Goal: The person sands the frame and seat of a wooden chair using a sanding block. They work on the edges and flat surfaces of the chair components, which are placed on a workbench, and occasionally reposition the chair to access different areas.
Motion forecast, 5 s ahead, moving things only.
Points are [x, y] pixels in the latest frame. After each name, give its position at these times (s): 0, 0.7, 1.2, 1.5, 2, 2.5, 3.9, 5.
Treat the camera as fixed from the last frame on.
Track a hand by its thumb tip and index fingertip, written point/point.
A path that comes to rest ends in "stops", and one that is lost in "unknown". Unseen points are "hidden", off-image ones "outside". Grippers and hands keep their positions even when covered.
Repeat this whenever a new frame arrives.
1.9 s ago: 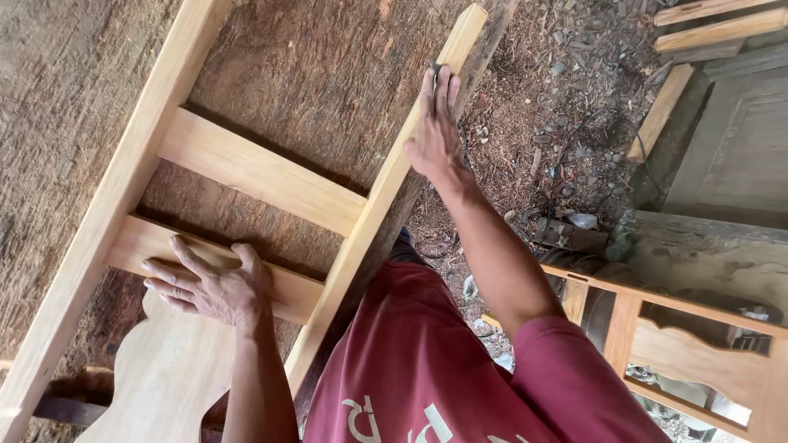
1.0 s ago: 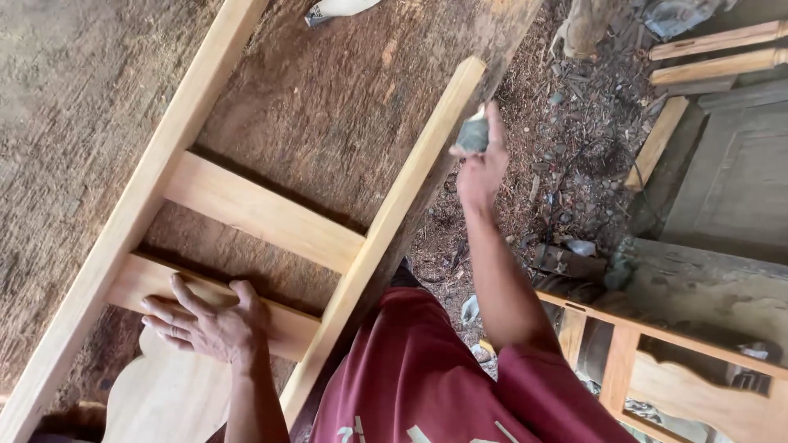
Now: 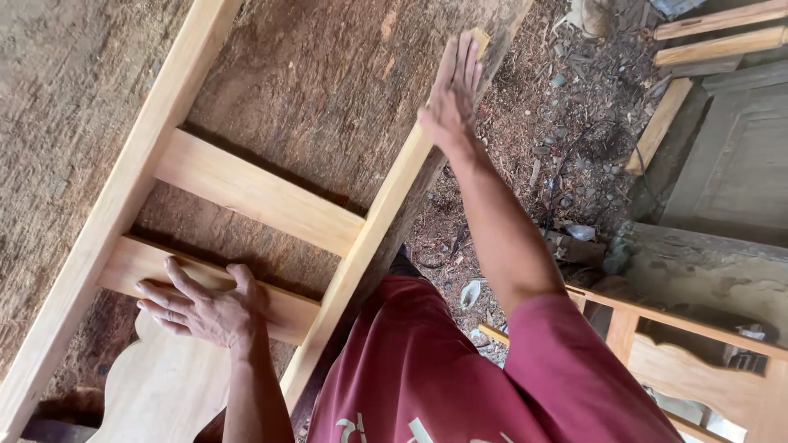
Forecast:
small folded gray sandpaper: hidden hidden hidden [487, 21] [471, 67] [487, 48] [477, 30] [469, 29]
right hand: [448, 103]/[458, 36] [458, 91]/[465, 32] [443, 113]/[464, 44] [468, 72]/outside [440, 123]/[472, 55] [464, 91]/[488, 22] [465, 77]/[470, 6] [469, 67]/[452, 14]

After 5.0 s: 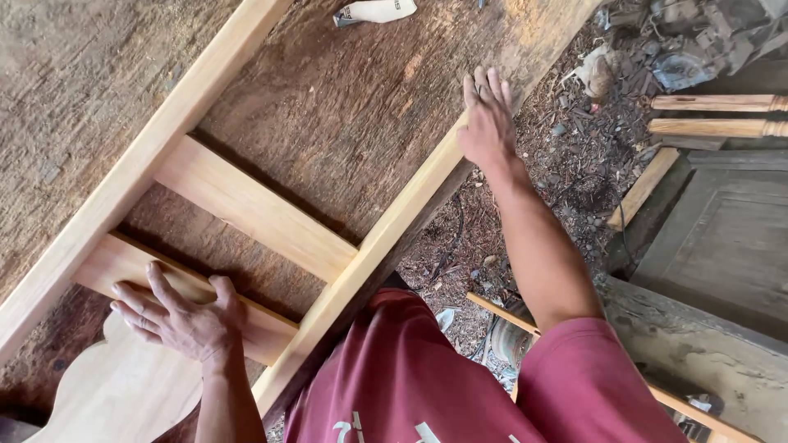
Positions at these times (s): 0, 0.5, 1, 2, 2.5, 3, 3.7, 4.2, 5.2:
small folded gray sandpaper: [480, 90] [480, 103] [484, 134] hidden hidden hidden hidden [471, 222] [487, 102]
left hand: [219, 284]/[151, 265] [217, 284]/[151, 265] [216, 286]/[152, 267] [215, 287]/[146, 263] [218, 280]/[147, 264] [215, 287]/[144, 265] [216, 293]/[148, 268] [216, 295]/[162, 283] [454, 196]/[419, 185]
right hand: [475, 124]/[467, 73] [483, 132]/[460, 86] [474, 155]/[464, 119] [362, 361]/[330, 288] [343, 335]/[324, 272] [425, 225]/[390, 178] [342, 329]/[357, 247] [471, 215]/[468, 199] [540, 111]/[491, 112]

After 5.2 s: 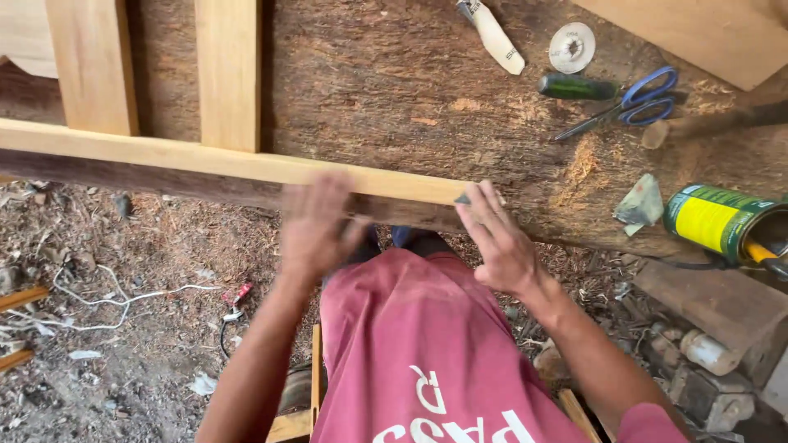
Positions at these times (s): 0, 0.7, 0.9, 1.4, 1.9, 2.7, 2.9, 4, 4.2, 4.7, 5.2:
small folded gray sandpaper: [468, 199] [435, 213] [401, 207] [346, 200] [388, 201] [453, 202] [468, 203] hidden hidden hidden [348, 226]
left hand: [364, 221]/[349, 176] [133, 118]/[92, 141] [138, 118]/[143, 155] [144, 112]/[94, 135] [141, 124]/[87, 138] [153, 136]/[159, 155] [142, 138]/[160, 155] [155, 138]/[71, 115] [163, 141]/[77, 115] [162, 121]/[105, 113] [358, 222]/[364, 207]
right hand: [490, 255]/[460, 207] [431, 256]/[425, 213] [434, 252]/[393, 210] [390, 249]/[336, 203] [341, 273]/[319, 212] [407, 240]/[388, 192] [466, 250]/[461, 204] [336, 227]/[278, 189] [450, 253]/[405, 214] [318, 212]/[255, 182] [396, 284]/[344, 204]

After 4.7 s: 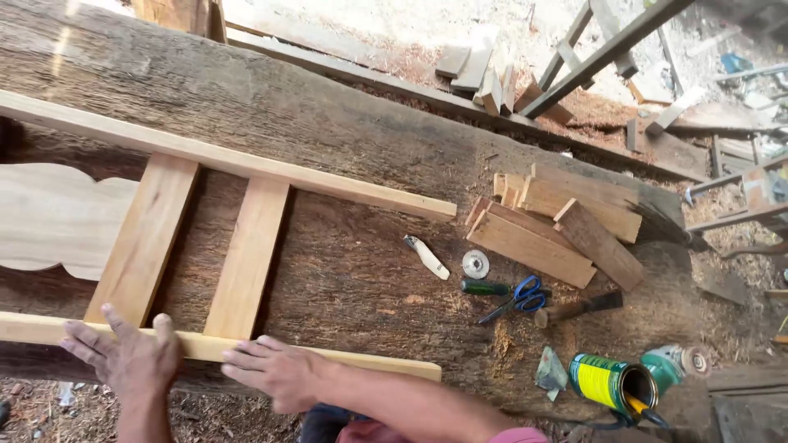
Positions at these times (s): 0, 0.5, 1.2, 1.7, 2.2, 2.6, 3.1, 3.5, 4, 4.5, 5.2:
small folded gray sandpaper: hidden [316, 405] [391, 377] [294, 366] [179, 362] [215, 355] [232, 307] [229, 324] [224, 298] [150, 305] [208, 278]
left hand: [157, 319]/[101, 314] [323, 402]/[326, 388] [387, 379]/[382, 377] [289, 366]/[284, 367] [170, 357]/[167, 364] [197, 346]/[187, 341] [228, 312]/[220, 294] [219, 326]/[231, 303] [214, 300]/[210, 288] [162, 314]/[150, 296] [167, 279]/[165, 273]
right hand: [280, 398]/[229, 371] outside/[317, 384] [401, 365]/[370, 352] [427, 370]/[373, 350] [425, 370]/[373, 359] [375, 349]/[343, 349] [258, 369]/[230, 343] [273, 367]/[224, 330] [253, 329]/[241, 302] [140, 364]/[164, 308] [220, 307]/[212, 263]

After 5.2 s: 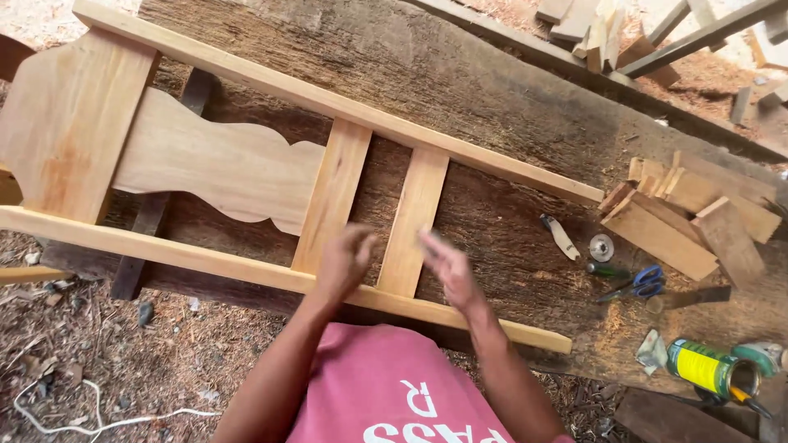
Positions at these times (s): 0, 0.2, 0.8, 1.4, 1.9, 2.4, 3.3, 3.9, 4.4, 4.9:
small folded gray sandpaper: [428, 244] [434, 187] [435, 166] [424, 227] [402, 229] [403, 185] [417, 163] [411, 188] [411, 158] [419, 190]
left hand: [375, 236]/[371, 230] [348, 190]/[322, 165] [348, 190]/[318, 159] stops
right hand: [451, 272]/[421, 229] [435, 234]/[425, 188] [427, 223]/[424, 169] [425, 263]/[410, 214] [412, 267]/[392, 220] [407, 230]/[389, 187] [415, 213]/[404, 168] [417, 222]/[404, 179] [417, 199]/[400, 160] [424, 219]/[410, 185]

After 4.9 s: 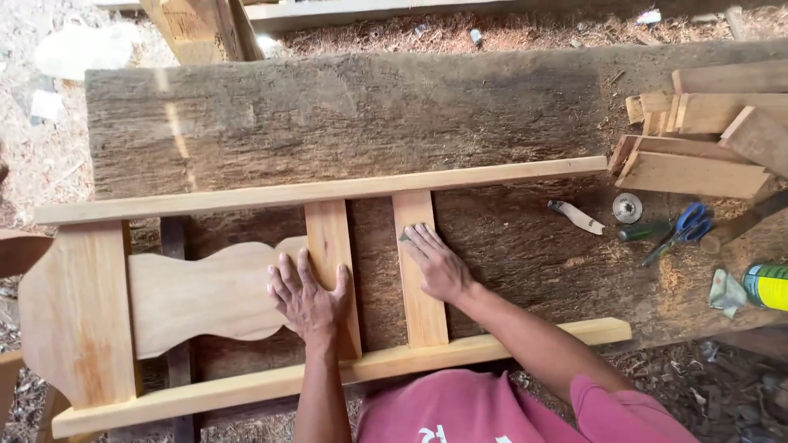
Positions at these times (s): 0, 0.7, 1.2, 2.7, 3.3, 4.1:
small folded gray sandpaper: [411, 236] [419, 229] [416, 209] [431, 199] [436, 216] [424, 197]
right hand: [428, 261]/[401, 237] [433, 275]/[417, 232] [432, 263]/[411, 215] [438, 235]/[421, 194] [437, 230]/[427, 215] [447, 237]/[419, 206]

